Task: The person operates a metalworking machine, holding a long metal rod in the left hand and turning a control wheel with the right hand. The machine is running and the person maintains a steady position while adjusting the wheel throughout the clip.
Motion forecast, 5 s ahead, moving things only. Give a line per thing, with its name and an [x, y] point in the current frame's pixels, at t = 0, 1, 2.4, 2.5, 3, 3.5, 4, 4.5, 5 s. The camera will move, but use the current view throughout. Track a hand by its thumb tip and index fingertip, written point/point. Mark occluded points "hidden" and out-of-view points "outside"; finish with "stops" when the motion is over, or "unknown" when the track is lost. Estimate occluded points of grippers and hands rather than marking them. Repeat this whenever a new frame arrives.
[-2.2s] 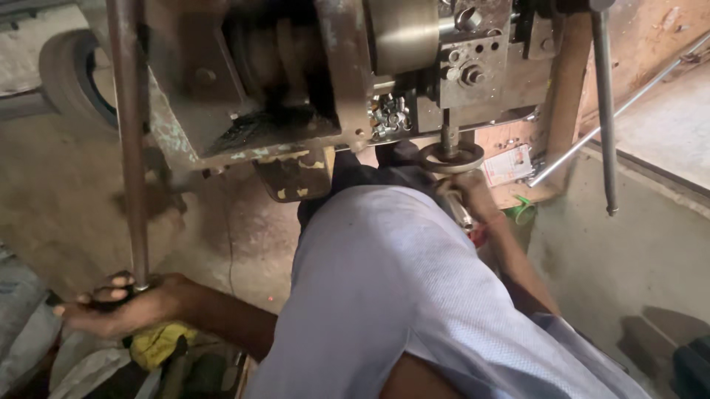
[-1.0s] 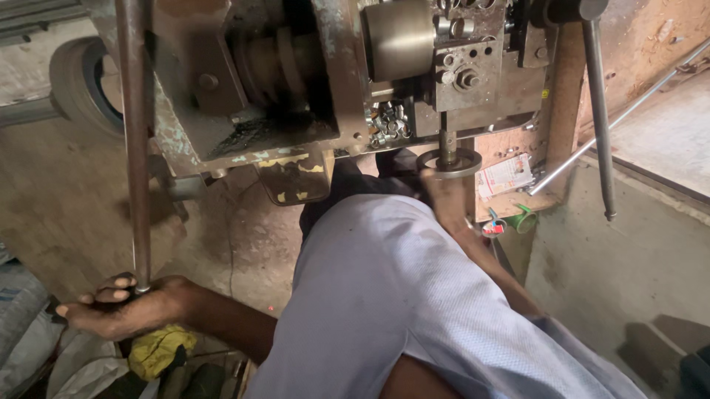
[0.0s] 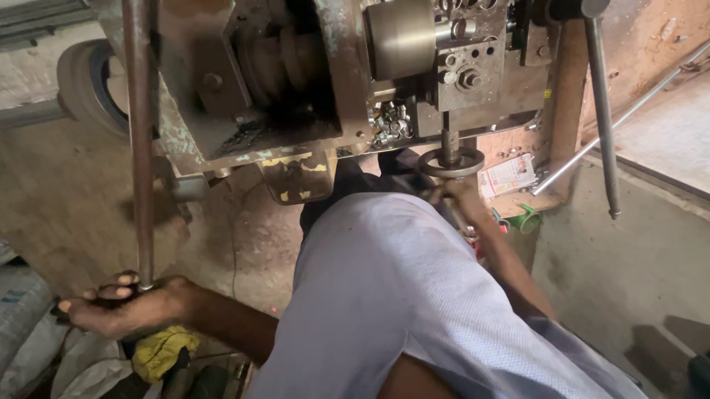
left hand: [68, 322]/[103, 298] [69, 324]/[105, 295] [58, 322]/[89, 299] [60, 320]/[88, 298] [64, 321]/[99, 297] [69, 318]/[101, 293] [115, 300]/[110, 293] [66, 324]/[96, 297] [71, 318]/[108, 298]
right hand: [441, 178]/[439, 166] [493, 150]/[463, 165] [423, 175]/[426, 161] [424, 181]/[425, 177] [499, 148]/[465, 161] [438, 163]/[437, 156] [446, 168]/[431, 158] [436, 168]/[435, 160] [502, 150]/[466, 155]

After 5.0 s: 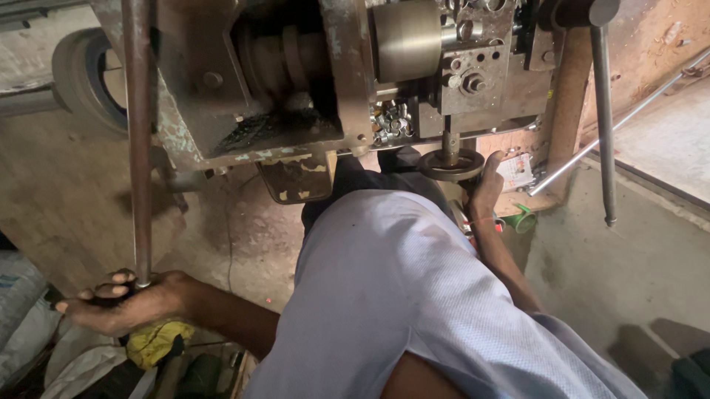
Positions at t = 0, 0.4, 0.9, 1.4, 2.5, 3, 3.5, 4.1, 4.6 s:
left hand: [67, 317]/[105, 296] [69, 315]/[106, 297] [67, 317]/[91, 294] [63, 316]/[93, 294] [98, 318]/[76, 291] [111, 316]/[65, 298] [66, 314]/[95, 291] [65, 317]/[98, 289] [73, 318]/[105, 293]
right hand: [503, 154]/[467, 157] [448, 174]/[453, 162] [424, 192]/[425, 189] [434, 185]/[435, 171] [442, 172]/[443, 166] [419, 184]/[420, 180] [446, 187]/[440, 163] [498, 156]/[464, 159] [442, 170]/[442, 167]

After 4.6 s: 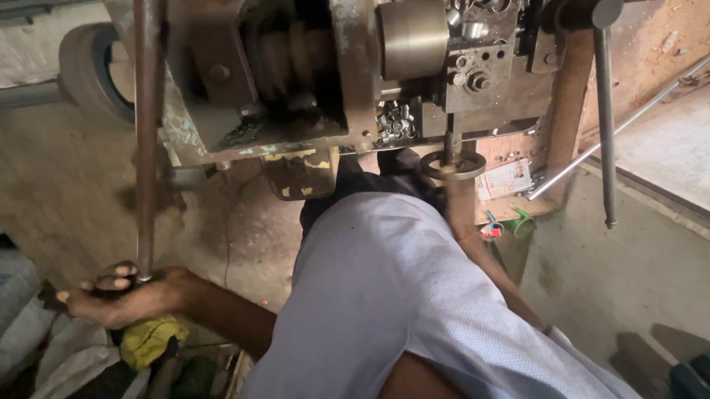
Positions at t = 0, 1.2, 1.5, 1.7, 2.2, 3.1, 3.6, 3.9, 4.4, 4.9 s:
long metal lever rod: [146, 140] [144, 149] [149, 145] [148, 147] [149, 150] [145, 147] [149, 147] [149, 148] [153, 148] [155, 151]
left hand: [69, 311]/[102, 286] [95, 293]/[62, 298] [74, 307]/[60, 285] [106, 289]/[67, 298] [82, 307]/[89, 278] [59, 306]/[102, 289] [77, 317]/[80, 277] [68, 318]/[107, 288] [75, 308]/[101, 282] [119, 287]/[71, 295]
right hand: [443, 171]/[443, 169] [423, 169]/[428, 157] [492, 166]/[461, 162] [502, 157]/[466, 163] [423, 163]/[429, 160] [462, 174]/[455, 167] [494, 162]/[459, 160] [503, 152]/[470, 168] [447, 159]/[443, 157] [446, 166]/[435, 159]

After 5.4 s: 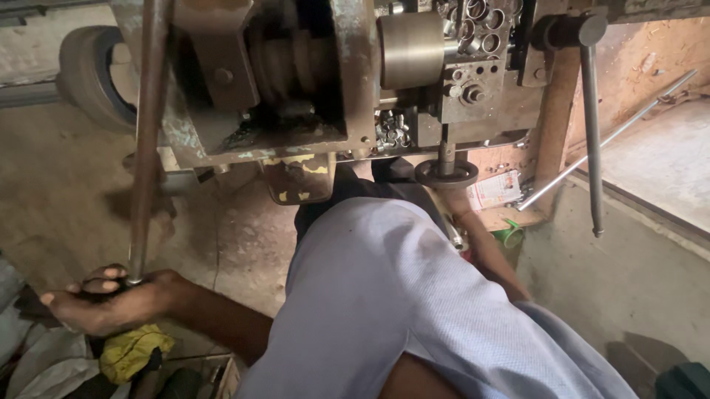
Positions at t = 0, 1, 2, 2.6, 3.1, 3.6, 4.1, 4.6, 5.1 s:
left hand: [86, 315]/[50, 287] [71, 302]/[65, 289] [54, 312]/[87, 285] [60, 319]/[93, 287] [60, 316]/[82, 281] [93, 308]/[74, 295] [57, 311]/[85, 285] [60, 318]/[68, 279] [81, 313]/[81, 276]
right hand: [433, 173]/[435, 162] [416, 180]/[423, 170] [460, 184]/[453, 179] [494, 166]/[459, 168] [425, 181]/[422, 178] [416, 185]/[416, 187] [455, 190]/[452, 178] [490, 169]/[458, 169] [468, 171]/[447, 184]

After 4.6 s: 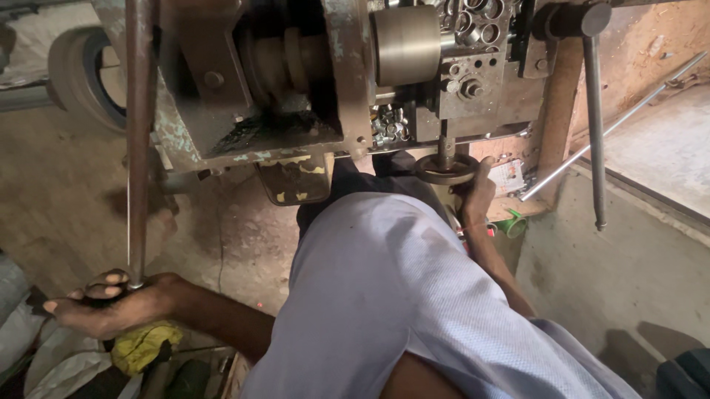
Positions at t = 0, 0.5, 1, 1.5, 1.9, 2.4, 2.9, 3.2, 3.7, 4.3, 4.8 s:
left hand: [64, 327]/[70, 288] [84, 322]/[82, 284] [55, 317]/[84, 291] [55, 319]/[71, 288] [105, 308]/[62, 304] [100, 324]/[59, 299] [58, 321]/[81, 293] [53, 320]/[87, 292] [52, 316]/[82, 292] [61, 323]/[79, 290] [64, 320]/[92, 287]
right hand: [490, 160]/[458, 160] [468, 162]/[447, 176] [436, 190]/[434, 194] [415, 183]/[419, 167] [421, 182]/[420, 186] [499, 155]/[460, 164] [420, 166]/[424, 158] [432, 195]/[428, 192] [420, 185]/[419, 172] [492, 159]/[460, 159] [451, 169]/[447, 163]

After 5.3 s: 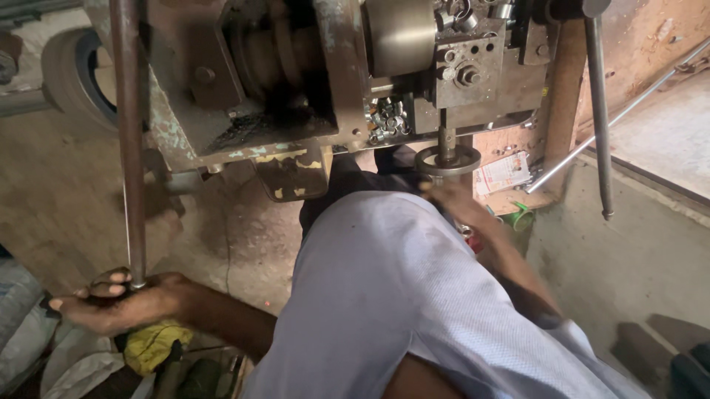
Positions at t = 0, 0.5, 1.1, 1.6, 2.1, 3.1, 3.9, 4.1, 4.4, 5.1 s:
long metal lever rod: [131, 144] [129, 146] [134, 148] [136, 148] [137, 148] [129, 138] [127, 136] [129, 134] [126, 130] [137, 130]
left hand: [70, 318]/[87, 289] [54, 318]/[80, 289] [98, 306]/[51, 301] [73, 318]/[92, 286] [61, 315]/[83, 286] [45, 310]/[85, 296] [48, 313]/[81, 291] [52, 316]/[87, 289] [49, 310]/[79, 290] [45, 300]/[82, 278]
right hand: [430, 189]/[429, 198] [413, 179]/[416, 170] [492, 151]/[459, 152] [467, 164]/[453, 169] [442, 191]/[435, 195] [445, 166]/[435, 165] [499, 144]/[468, 163] [428, 163]/[433, 157] [462, 169]/[456, 172] [449, 177]/[445, 173]

